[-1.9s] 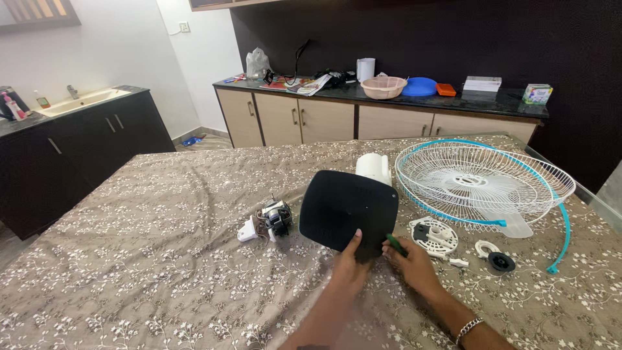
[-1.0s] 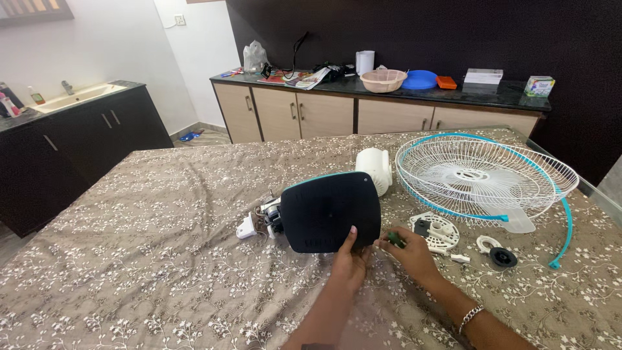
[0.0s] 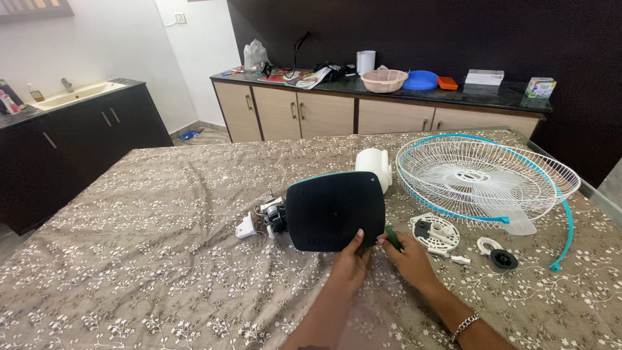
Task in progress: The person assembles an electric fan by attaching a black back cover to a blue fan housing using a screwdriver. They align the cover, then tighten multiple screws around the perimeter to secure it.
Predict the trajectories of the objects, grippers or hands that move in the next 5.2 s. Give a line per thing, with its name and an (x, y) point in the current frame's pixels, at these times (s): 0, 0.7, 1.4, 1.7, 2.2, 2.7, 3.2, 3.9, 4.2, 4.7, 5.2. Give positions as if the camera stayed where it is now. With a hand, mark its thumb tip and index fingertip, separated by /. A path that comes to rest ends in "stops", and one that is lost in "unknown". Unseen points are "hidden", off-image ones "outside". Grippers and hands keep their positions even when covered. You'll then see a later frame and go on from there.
green-handled screwdriver: (394, 238) (389, 242) (405, 240) (421, 239) (409, 239) (405, 242) (403, 245) (398, 252) (399, 249) stops
right hand: (383, 242)/(381, 240) (381, 246)/(381, 234) (394, 234)/(396, 229) (408, 235)/(408, 233) (399, 242)/(399, 234) (394, 244)/(396, 238) (392, 248)/(398, 239) (391, 252)/(386, 236) (389, 251)/(389, 238) (387, 258)/(388, 243) (392, 254)/(393, 239)

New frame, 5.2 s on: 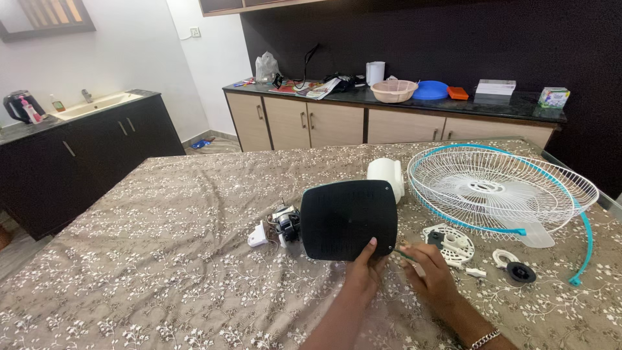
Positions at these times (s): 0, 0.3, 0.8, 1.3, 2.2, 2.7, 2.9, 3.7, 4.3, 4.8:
blue fan base with black cover: (349, 221) (348, 221) (348, 222) (349, 220) (349, 220) (361, 222) (354, 224) (343, 227) (363, 217) (352, 203)
green-handled screwdriver: (409, 258) (407, 258) (407, 258) (406, 260) (438, 243) (431, 255) (425, 266) (415, 270) (415, 267) (403, 261)
left hand: (375, 241)/(369, 237) (374, 241)/(369, 236) (374, 242)/(369, 235) (374, 242)/(367, 236) (342, 235)/(347, 236) (371, 241)/(351, 233) (362, 245)/(322, 242) (328, 242)/(306, 230) (346, 237)/(329, 232) (352, 234)/(356, 230)
right hand: (404, 265)/(405, 250) (400, 265)/(395, 256) (401, 261)/(399, 252) (401, 265)/(395, 246) (425, 241)/(427, 240) (420, 262)/(420, 259) (415, 276)/(413, 271) (414, 277)/(408, 269) (410, 270)/(414, 266) (388, 265)/(390, 263)

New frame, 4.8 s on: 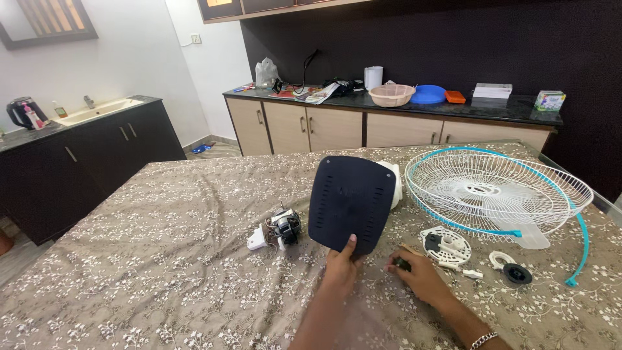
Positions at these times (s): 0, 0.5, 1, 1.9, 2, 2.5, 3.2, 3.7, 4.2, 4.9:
blue fan base with black cover: (351, 205) (368, 210) (362, 212) (366, 210) (366, 211) (365, 211) (367, 211) (366, 210) (356, 210) (350, 209)
green-handled screwdriver: (401, 263) (396, 260) (399, 259) (396, 261) (396, 261) (394, 261) (391, 265) (390, 265) (407, 245) (401, 265)
left hand: (351, 237)/(355, 233) (368, 247)/(362, 239) (366, 248)/(358, 238) (371, 249)/(363, 239) (371, 248)/(361, 239) (370, 248)/(361, 239) (370, 249)/(363, 240) (370, 248)/(364, 241) (364, 246)/(351, 237) (365, 248)/(352, 237)
right hand: (386, 267)/(389, 265) (383, 261)/(380, 255) (388, 261)/(385, 254) (384, 261)/(383, 256) (386, 262)/(385, 257) (381, 260)/(383, 258) (381, 266)/(387, 258) (383, 270)/(386, 255) (406, 248)/(406, 249) (391, 268)/(398, 259)

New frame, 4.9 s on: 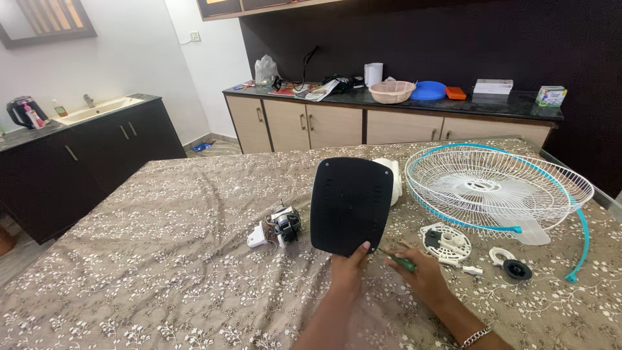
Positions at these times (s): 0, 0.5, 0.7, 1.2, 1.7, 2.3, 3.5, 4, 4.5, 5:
green-handled screwdriver: (401, 262) (397, 264) (398, 264) (395, 263) (392, 261) (390, 262) (393, 260) (398, 252) (396, 257) (389, 259)
right hand: (392, 265)/(398, 256) (386, 270)/(392, 262) (387, 269)/(390, 261) (384, 268)/(394, 254) (384, 265)/(384, 240) (384, 269)/(380, 259) (392, 266)/(387, 250) (397, 258)/(398, 247) (394, 264)/(396, 253) (388, 268)/(389, 255)

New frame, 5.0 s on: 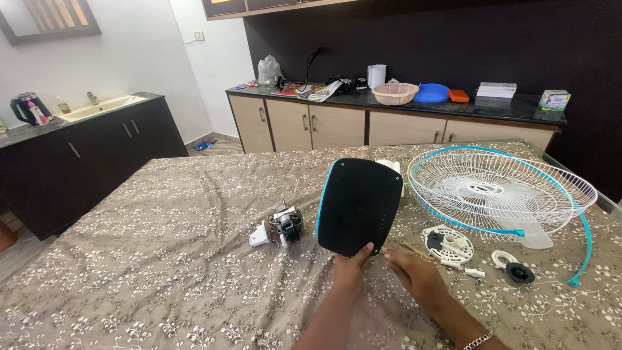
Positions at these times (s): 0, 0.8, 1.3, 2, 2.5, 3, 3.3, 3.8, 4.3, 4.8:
blue fan base with black cover: (360, 207) (361, 207) (360, 209) (375, 217) (377, 219) (379, 218) (379, 220) (359, 199) (326, 227) (341, 222)
green-handled screwdriver: (391, 260) (388, 259) (434, 242) (421, 253) (416, 253) (413, 252) (413, 254) (410, 244) (408, 255) (407, 253)
left hand: (370, 245)/(359, 234) (371, 247)/(359, 236) (356, 238)/(348, 236) (357, 236)/(348, 233) (355, 235)/(346, 233) (374, 220)/(354, 187) (372, 224)/(349, 194) (354, 222)/(332, 213) (355, 238)/(355, 236) (370, 244)/(366, 239)
right hand: (389, 269)/(391, 256) (386, 271)/(385, 264) (425, 239)/(422, 237) (420, 258)/(421, 252) (422, 262)/(419, 250) (419, 267)/(420, 252) (421, 265)/(418, 252) (409, 249)/(409, 240) (394, 255)/(397, 254) (392, 253)/(392, 254)

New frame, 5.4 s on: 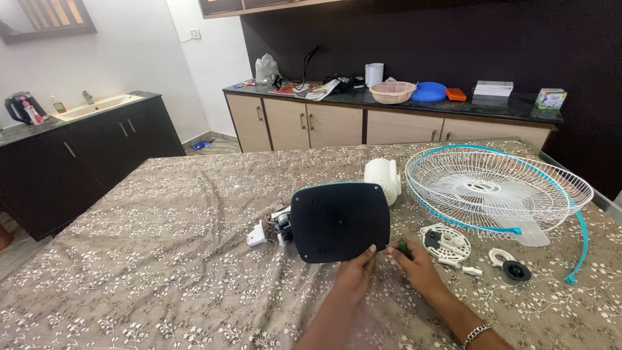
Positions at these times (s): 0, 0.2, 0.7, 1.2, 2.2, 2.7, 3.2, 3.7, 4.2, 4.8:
green-handled screwdriver: (404, 250) (402, 249) (402, 253) (401, 259) (402, 259) (421, 250) (414, 245) (409, 245) (409, 252) (408, 255)
right hand: (392, 250)/(389, 252) (391, 250)/(387, 252) (388, 252)/(389, 243) (392, 261)/(389, 246) (394, 260)/(394, 248) (415, 242)/(409, 248) (398, 247)/(401, 240) (402, 248)/(411, 240) (401, 257)/(403, 251) (398, 260)/(407, 245)

